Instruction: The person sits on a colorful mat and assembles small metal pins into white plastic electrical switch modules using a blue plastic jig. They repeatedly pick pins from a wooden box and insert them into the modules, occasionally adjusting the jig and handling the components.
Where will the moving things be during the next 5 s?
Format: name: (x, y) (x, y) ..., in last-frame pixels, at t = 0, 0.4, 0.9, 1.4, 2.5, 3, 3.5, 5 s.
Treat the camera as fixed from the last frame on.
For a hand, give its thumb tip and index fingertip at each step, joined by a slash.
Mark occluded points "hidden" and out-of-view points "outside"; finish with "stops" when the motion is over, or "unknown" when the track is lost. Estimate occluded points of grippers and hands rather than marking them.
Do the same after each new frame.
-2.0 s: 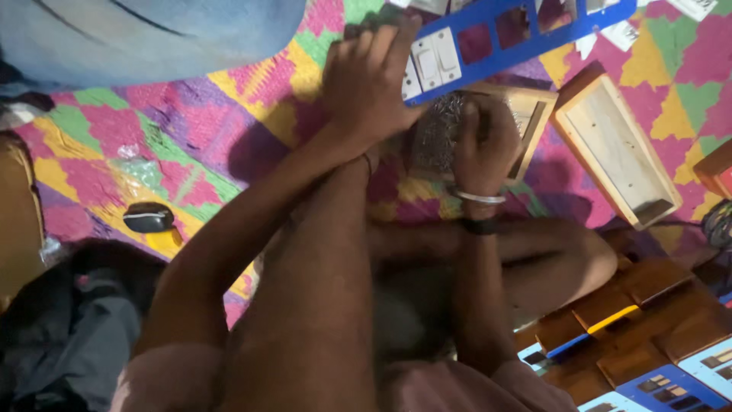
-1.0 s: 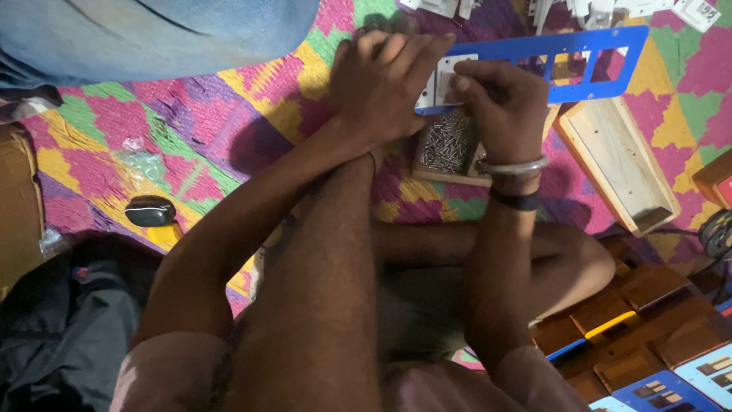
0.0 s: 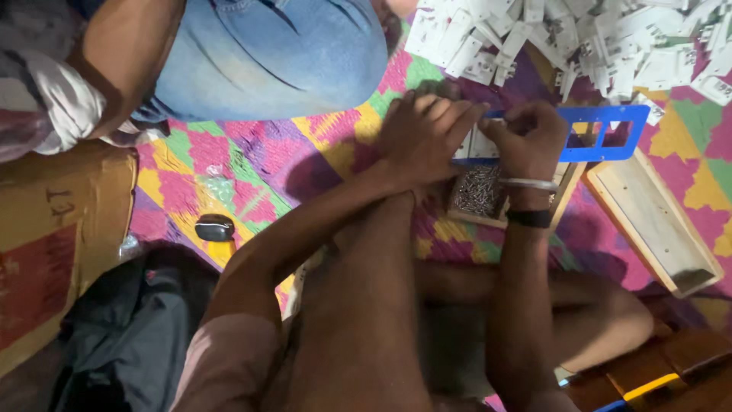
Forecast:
blue plastic switch plate: (560, 133) (565, 138) (518, 99) (504, 98) (509, 104) (503, 107) (497, 109) (490, 92)
left hand: (467, 162)/(484, 106) (485, 180)/(492, 102) (468, 124)/(473, 94) (427, 109)/(429, 112) (439, 108)/(476, 116) (437, 118)/(434, 110) (434, 121)/(452, 108) (415, 95)/(454, 105)
right hand: (490, 127)/(509, 129) (544, 155)/(547, 145) (590, 145)/(575, 146) (500, 176)/(506, 176) (506, 185)/(512, 183) (507, 150)/(504, 149) (493, 137)/(488, 135) (474, 170)/(482, 140)

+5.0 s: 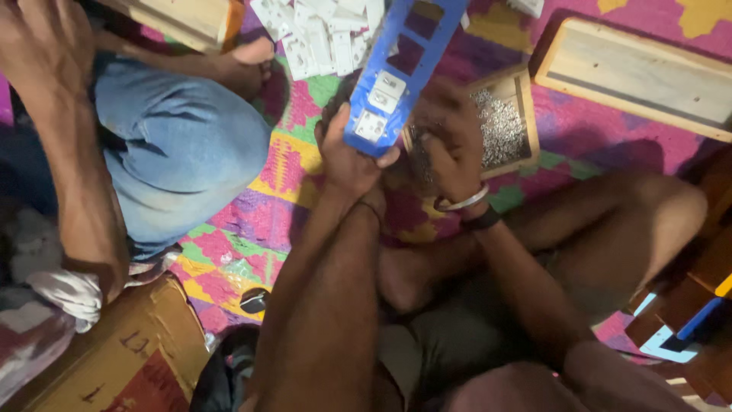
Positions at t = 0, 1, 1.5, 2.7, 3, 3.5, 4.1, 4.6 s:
blue plastic switch plate: (404, 57) (406, 56) (408, 56) (417, 64) (415, 65) (415, 68) (395, 57) (402, 57)
left hand: (339, 104)/(380, 90) (349, 107)/(380, 92) (351, 107)/(383, 93) (362, 113)/(382, 86) (362, 115)/(371, 95) (377, 120)/(373, 90) (336, 103)/(383, 94) (340, 103)/(386, 95)
right hand: (430, 138)/(418, 108) (489, 129)/(492, 131) (499, 135)/(498, 132) (417, 112)/(414, 113) (412, 119)/(414, 111) (412, 118)/(418, 119) (398, 148)/(395, 123) (401, 144)/(403, 120)

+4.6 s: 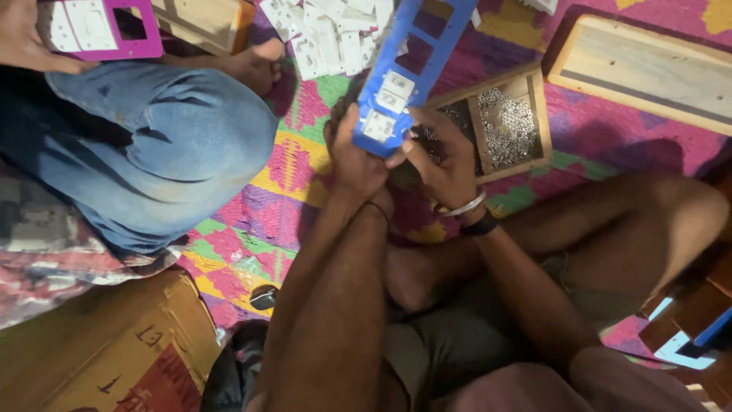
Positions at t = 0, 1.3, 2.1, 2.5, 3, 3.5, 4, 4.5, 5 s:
blue plastic switch plate: (412, 55) (441, 62) (477, 67) (471, 59) (472, 58) (477, 61) (472, 60) (490, 61) (460, 46)
left hand: (349, 102)/(395, 93) (390, 119)/(389, 89) (418, 130)/(436, 90) (409, 124)/(431, 88) (410, 126)/(430, 88) (413, 124)/(433, 89) (410, 122)/(428, 88) (440, 151)/(449, 116) (384, 122)/(397, 93)
right hand: (409, 144)/(411, 119) (500, 127)/(499, 122) (457, 102)/(460, 96) (443, 101)/(448, 94) (455, 90)/(462, 93) (453, 95)/(456, 93) (452, 94)/(454, 93) (484, 95)/(464, 90) (523, 131)/(531, 85)

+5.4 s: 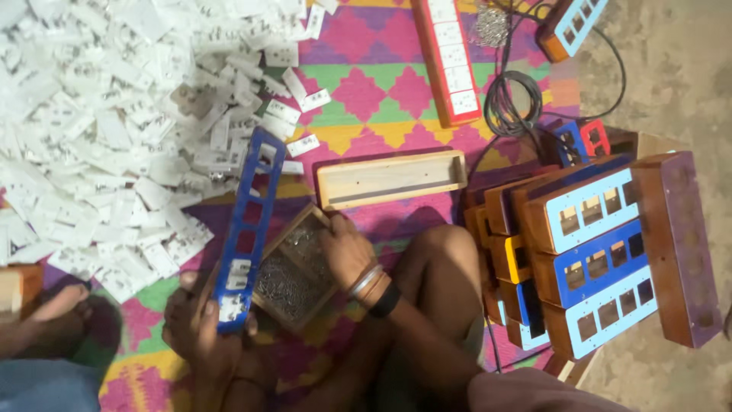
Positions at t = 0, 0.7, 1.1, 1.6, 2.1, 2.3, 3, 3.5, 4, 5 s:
blue plastic switch plate: (249, 227) (253, 216) (267, 211) (267, 209) (269, 206) (270, 205) (273, 205) (278, 208) (278, 207) (264, 213)
left hand: (215, 294)/(204, 277) (218, 301)/(201, 279) (244, 286)/(230, 254) (242, 285)/(246, 248) (249, 283)/(247, 246) (252, 280)/(249, 246) (254, 282)/(253, 247) (256, 287)/(255, 250) (260, 281)/(250, 250) (240, 286)/(238, 269)
right hand: (326, 244)/(324, 239) (315, 245)/(309, 236) (290, 246)/(287, 238) (269, 244)/(277, 232) (263, 246)/(264, 245) (264, 251)/(257, 246) (267, 242)/(274, 232) (274, 237)/(287, 230) (296, 224)/(305, 215) (316, 245)/(313, 236)

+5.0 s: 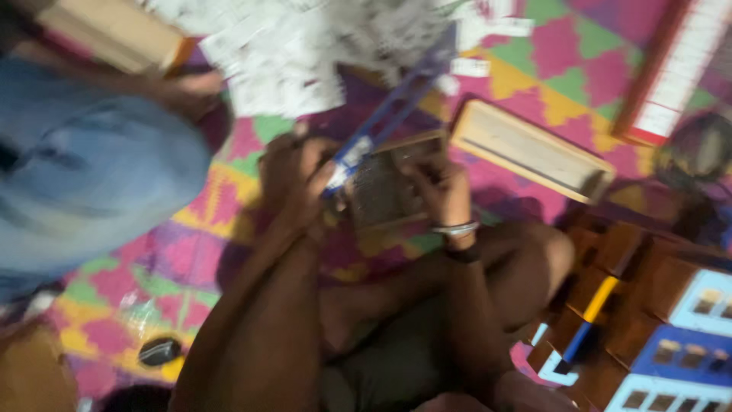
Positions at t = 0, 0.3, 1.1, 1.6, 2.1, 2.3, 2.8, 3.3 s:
blue plastic switch plate: (391, 112) (399, 108) (377, 113) (377, 112) (404, 106) (402, 105) (395, 117) (416, 110)
left hand: (334, 165)/(336, 150) (345, 165)/(341, 143) (322, 160)/(317, 145) (322, 157)/(322, 144) (346, 163)/(340, 146) (348, 164)/(343, 147) (357, 178)/(350, 154) (355, 174)/(320, 112)
right hand: (409, 172)/(411, 163) (367, 159)/(368, 152) (345, 164)/(348, 151) (342, 156)/(349, 153) (363, 147)/(380, 132) (364, 144)/(380, 132) (403, 132)/(396, 145) (431, 145)/(422, 142)

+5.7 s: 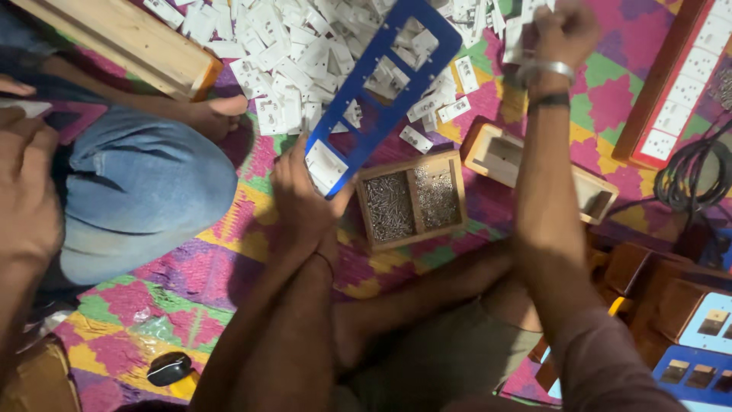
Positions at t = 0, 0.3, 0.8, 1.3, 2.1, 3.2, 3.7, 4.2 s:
blue plastic switch plate: (375, 97) (407, 121) (414, 136) (414, 130) (415, 131) (405, 123) (415, 133) (423, 142)
white five-hole socket module: hidden (503, 118) (389, 153) (384, 149) (384, 149) (376, 142) (386, 149) (396, 158)
left hand: (353, 175)/(305, 133) (359, 183)/(330, 138) (365, 181)/(349, 137) (366, 179)/(340, 133) (368, 176)/(343, 134) (362, 176)/(330, 133) (366, 178)/(343, 134) (369, 181)/(358, 139)

